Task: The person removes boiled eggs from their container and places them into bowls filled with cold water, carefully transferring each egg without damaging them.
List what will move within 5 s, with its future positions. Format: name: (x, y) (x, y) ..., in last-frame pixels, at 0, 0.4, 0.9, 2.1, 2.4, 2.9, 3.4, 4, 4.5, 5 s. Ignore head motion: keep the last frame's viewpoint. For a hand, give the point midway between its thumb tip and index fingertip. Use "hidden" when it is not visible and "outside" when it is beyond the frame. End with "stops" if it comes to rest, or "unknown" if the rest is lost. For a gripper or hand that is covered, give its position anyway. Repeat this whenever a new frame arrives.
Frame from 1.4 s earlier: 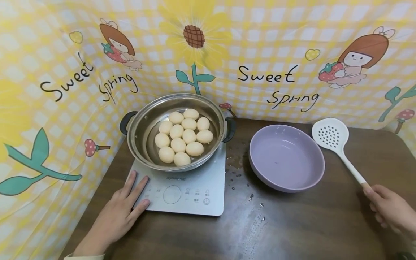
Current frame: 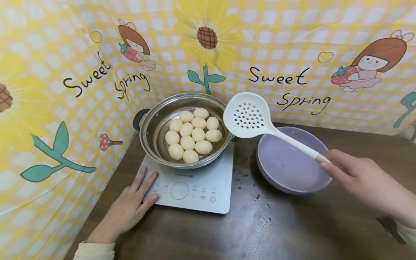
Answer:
white slotted spoon: (272, 130) (246, 126) (232, 125) (228, 134) (225, 138) (222, 139) (226, 137) (249, 133) (280, 135) (303, 148)
pale boiled egg: (203, 147) (203, 147) (203, 147) (203, 153) (196, 155) (194, 151) (196, 140) (229, 124) (265, 123) (282, 134)
right hand: (313, 164) (289, 157) (273, 146) (270, 140) (265, 141) (261, 142) (265, 142) (294, 143) (326, 148) (346, 162)

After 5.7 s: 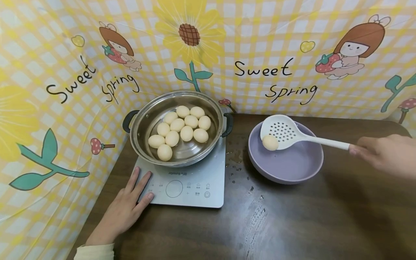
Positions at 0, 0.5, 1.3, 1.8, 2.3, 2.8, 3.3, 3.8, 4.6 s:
white slotted spoon: (304, 137) (307, 124) (258, 111) (227, 117) (220, 121) (204, 131) (205, 133) (209, 138) (206, 139)
pale boiled egg: (270, 142) (259, 150) stops
pale boiled egg: (201, 135) (201, 135) (201, 135) (201, 135) (188, 147) (182, 155) (183, 156) (183, 153) (178, 145)
right hand: (343, 149) (351, 141) (303, 133) (271, 132) (259, 133) (245, 141) (246, 144) (249, 145) (241, 143)

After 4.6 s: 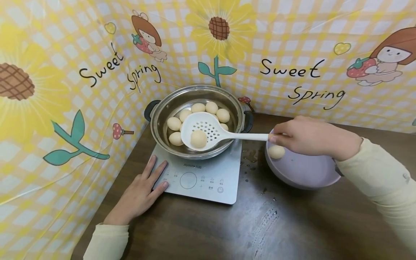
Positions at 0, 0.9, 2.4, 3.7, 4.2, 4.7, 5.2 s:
white slotted spoon: (228, 135) (244, 134) (314, 143) hidden hidden hidden (312, 136)
pale boiled egg: (199, 139) (228, 131) (296, 139) hidden hidden (298, 175) (298, 175)
right hand: (264, 142) (290, 147) (361, 162) unknown

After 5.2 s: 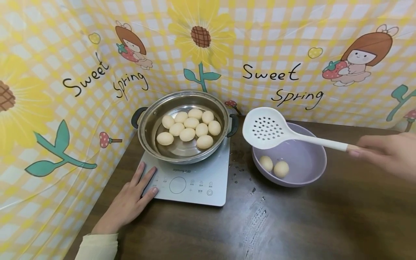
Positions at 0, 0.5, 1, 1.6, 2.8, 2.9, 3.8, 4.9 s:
white slotted spoon: (293, 135) (260, 128) (240, 121) (221, 128) (211, 141) (211, 141) (210, 139) (218, 135)
pale boiled egg: (205, 142) (205, 142) (205, 142) (201, 148) (183, 151) (183, 151) (181, 148) (191, 130)
right hand: (341, 150) (306, 143) (283, 138) (260, 137) (251, 148) (250, 147) (247, 142) (254, 138)

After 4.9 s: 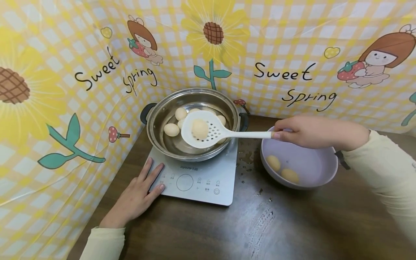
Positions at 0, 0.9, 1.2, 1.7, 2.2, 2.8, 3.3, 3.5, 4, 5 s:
white slotted spoon: (228, 134) (283, 132) (299, 136) (312, 145) (317, 153) (324, 147) (320, 138) (319, 135) (293, 130) (243, 117)
pale boiled egg: (200, 129) (265, 122) (286, 129) (294, 134) (282, 145) (281, 149) (271, 152) stops
right hand: (265, 138) (330, 143) (348, 149) (359, 160) (360, 167) (363, 163) (365, 156) (368, 155) (341, 148) (287, 132)

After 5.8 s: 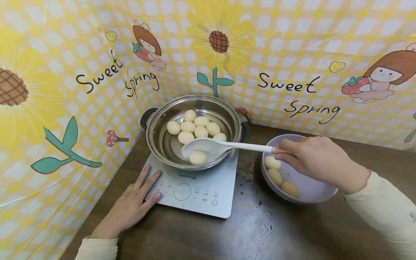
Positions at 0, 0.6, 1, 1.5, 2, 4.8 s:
white slotted spoon: (229, 145) (223, 147) (222, 147) (230, 144) (262, 142) hidden
pale boiled egg: (198, 157) (189, 155) (209, 143) (214, 141) (245, 136) (294, 173)
right hand: (273, 156) (261, 154) (261, 154) (274, 154) (311, 159) unknown

